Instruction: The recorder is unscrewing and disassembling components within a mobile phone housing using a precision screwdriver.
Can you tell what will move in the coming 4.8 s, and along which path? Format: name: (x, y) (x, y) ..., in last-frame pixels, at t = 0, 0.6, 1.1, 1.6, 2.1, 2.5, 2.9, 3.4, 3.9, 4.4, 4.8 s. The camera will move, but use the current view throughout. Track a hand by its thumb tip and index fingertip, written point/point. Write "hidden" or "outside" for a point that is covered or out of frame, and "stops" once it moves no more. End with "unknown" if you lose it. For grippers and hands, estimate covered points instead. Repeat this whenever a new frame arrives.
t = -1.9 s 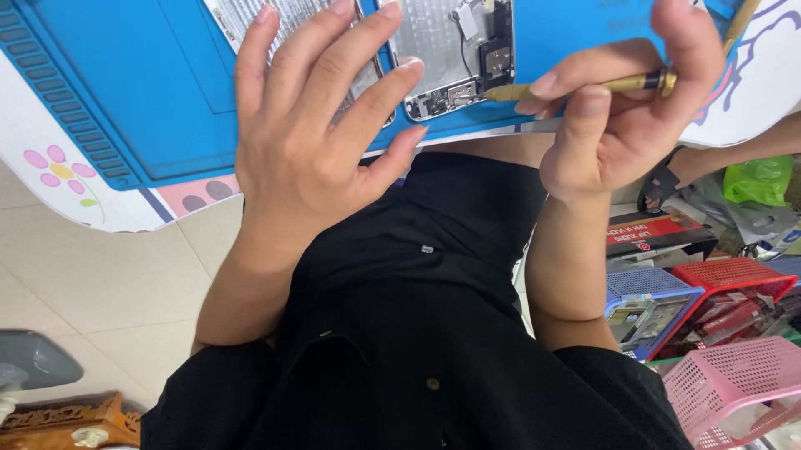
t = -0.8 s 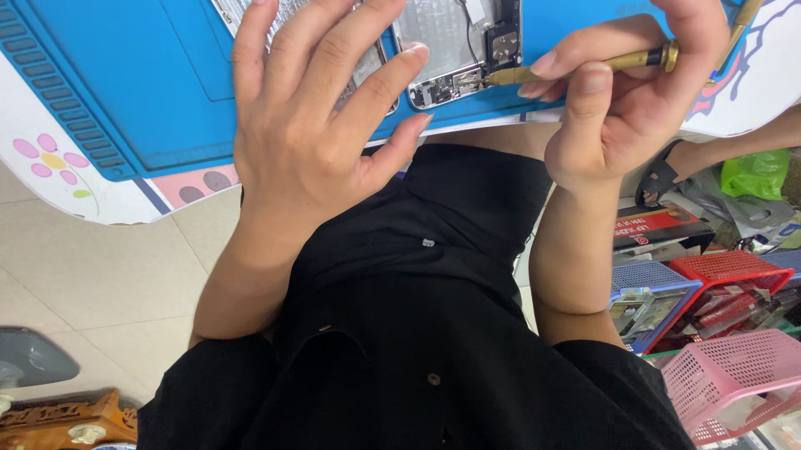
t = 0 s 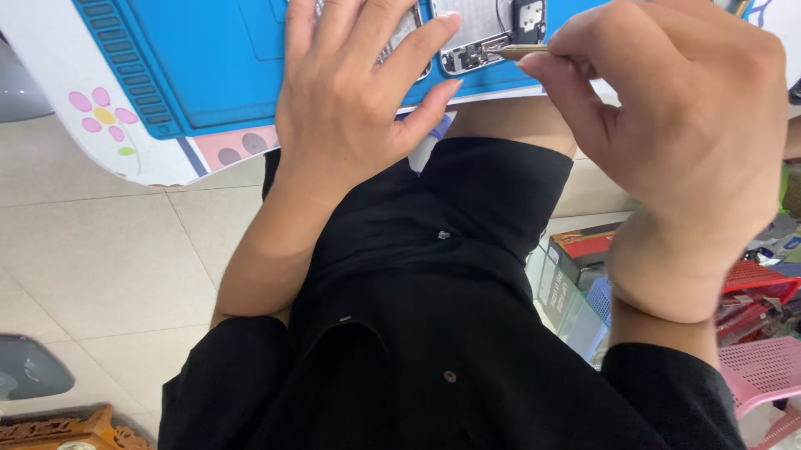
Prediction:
gold precision screwdriver: (538, 51) (536, 47) (509, 57) (586, 61) (659, 17) (635, 25) (635, 23) (641, 25) (641, 24) (643, 26) (650, 21)
left hand: (434, 88)/(438, 29) (428, 82)/(435, 26) (430, 83)/(433, 30) (430, 83)/(434, 30) (431, 93)/(438, 40) (447, 90)/(451, 37) (532, 48)/outside (540, 34)/outside (539, 36)/outside (538, 35)/outside (519, 33)/outside
right hand: (564, 70)/(597, 68) (544, 68)/(550, 40) (542, 67)/(515, 50) (576, 76)/(567, 63) outside outside/(622, 12) outside/(621, 20) outside/(622, 20) outside/(622, 22) outside/(624, 12) outside

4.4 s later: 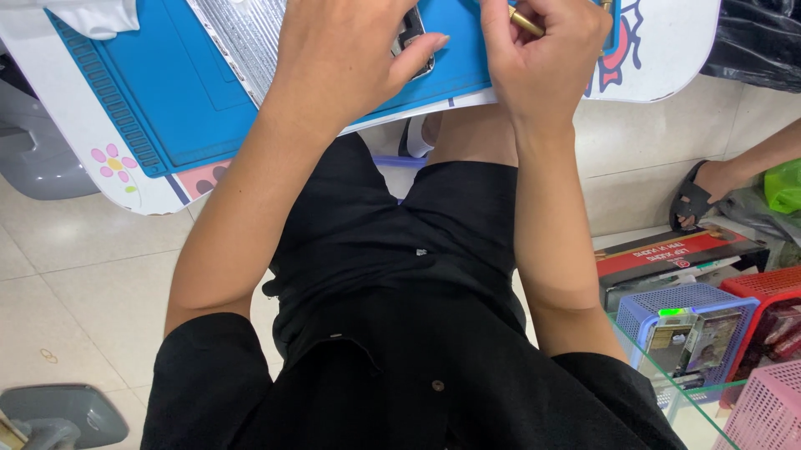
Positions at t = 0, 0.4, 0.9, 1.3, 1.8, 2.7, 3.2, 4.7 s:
gold precision screwdriver: (523, 22) (524, 17) (526, 5) outside (435, 75) (387, 61) (389, 60) outside
left hand: (434, 47)/(415, 1) (421, 48)/outside unknown
right hand: outside/(504, 15) outside outside outside (416, 75)/(409, 61) (381, 76)/(388, 50) (386, 82)/(391, 55) outside

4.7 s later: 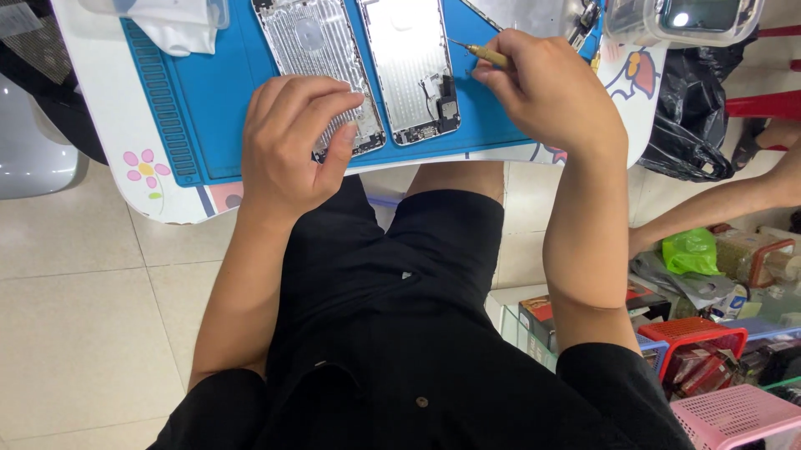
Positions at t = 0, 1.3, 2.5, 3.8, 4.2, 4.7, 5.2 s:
gold precision screwdriver: (493, 56) (503, 173) (522, 49) (548, 92) (557, 89) (555, 75) (511, 90)
left hand: (356, 122)/(355, 102) (446, 153)/(442, 141) (360, 90)/(357, 52) (377, 103)/(384, 84) (378, 97)/(386, 66) (379, 94)/(383, 59) (379, 90)/(385, 58)
right hand: (481, 75)/(491, 68) (453, 160)/(459, 157) (482, 52)/(489, 55) (561, 94)/(536, 90) (566, 90)/(542, 90) (536, 78)/(535, 70) (480, 71)/(510, 69)

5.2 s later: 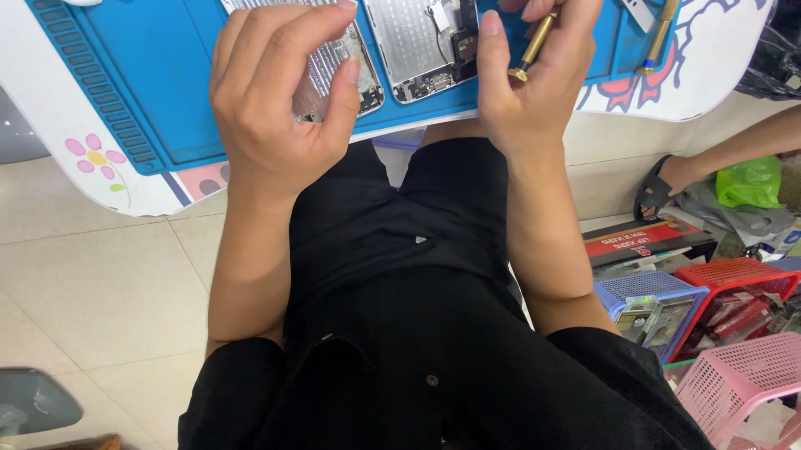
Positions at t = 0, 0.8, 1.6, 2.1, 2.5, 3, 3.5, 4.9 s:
gold precision screwdriver: (536, 44) (561, 51) (672, 39) (644, 70) (598, 141) (566, 63) (568, 36) (534, 47)
silver phone housing with components: (419, 32) (419, 32) (419, 32) (419, 32) (419, 32) outside outside (409, 3)
ribbed silver phone housing: (323, 60) (323, 60) (323, 60) (323, 60) (323, 60) outside (258, 50) (258, 50)
black loudspeaker module: (464, 45) (470, 54) (568, 51) (561, 43) (578, 27) stops
left hand: (345, 58)/(344, 14) (343, 64)/(341, 22) (346, 90)/(348, 65) (381, 115)/(364, 82) (375, 110)/(366, 71) (369, 98)/(376, 67) (402, 106)/(393, 69) (393, 104)/(388, 67)
right hand: (493, 15)/(535, 12) (499, 17)/(558, 18) (609, 28)/(658, 26) (593, 45)/(631, 19) (593, 142)/(564, 86) (540, 51)/(522, 45) (522, 23)/(515, 31) (480, 29)/(488, 36)

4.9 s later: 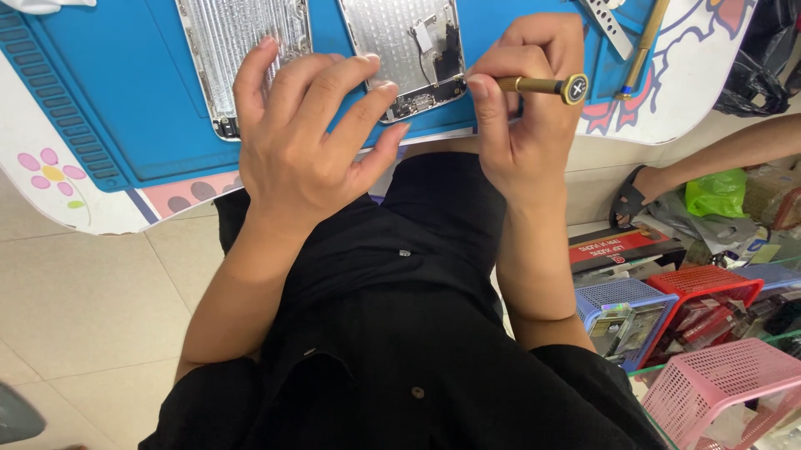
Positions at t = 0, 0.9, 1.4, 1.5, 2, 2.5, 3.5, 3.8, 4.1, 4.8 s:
gold precision screwdriver: (526, 85) (517, 72) (523, 91) (522, 88) (493, 84) (486, 80) (509, 69) (504, 79) (521, 83) (558, 98)
silver phone housing with components: (403, 37) (383, 77) (388, 78) (388, 76) (394, 72) (388, 72) (395, 80) (396, 76) (399, 76) (407, 77)
left hand: (384, 131)/(380, 97) (360, 133)/(361, 110) (362, 133)/(364, 107) (362, 133)/(364, 106) (363, 134)/(372, 98) (364, 129)/(370, 97) (369, 125)/(373, 99) (371, 127)/(376, 102) stops
right hand: (473, 65)/(480, 72) (514, 91)/(531, 78) (498, 101)/(509, 92) (500, 100)/(509, 95) (507, 113)/(491, 81) (483, 104)/(459, 62) (518, 114)/(545, 69) (498, 109)/(528, 72) (510, 97)/(541, 81) (561, 120)/(561, 101)

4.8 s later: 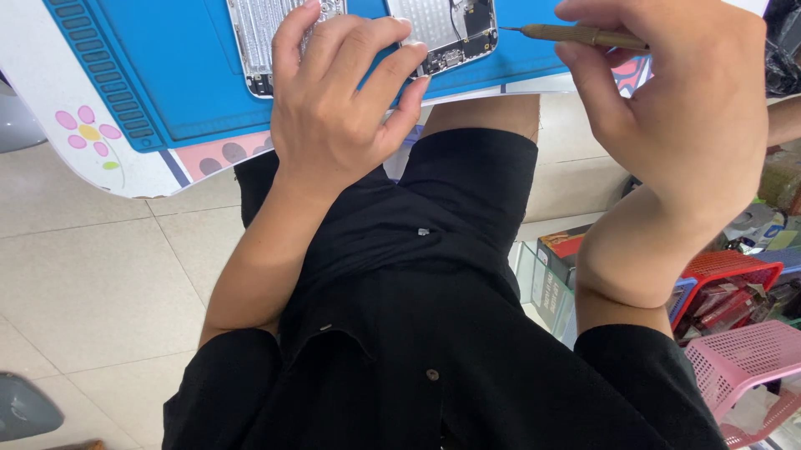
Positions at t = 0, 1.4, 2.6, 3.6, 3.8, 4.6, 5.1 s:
gold precision screwdriver: (588, 36) (589, 39) (570, 28) (511, 29) (522, 31) (569, 38) (593, 41)
silver phone housing with components: (441, 20) (449, 5) (451, 23) (442, 25) stops
left hand: (404, 83)/(411, 57) (415, 75)/(422, 41) (454, 92)/(466, 42) (442, 86)/(453, 47) (442, 88)/(451, 48) (443, 93)/(451, 48) (443, 94)/(457, 50)
right hand: (590, 61)/(593, 37) (580, 47)/(571, 26) (563, 55)/(561, 34) (530, 55)/(549, 27) (528, 31)/outside unknown

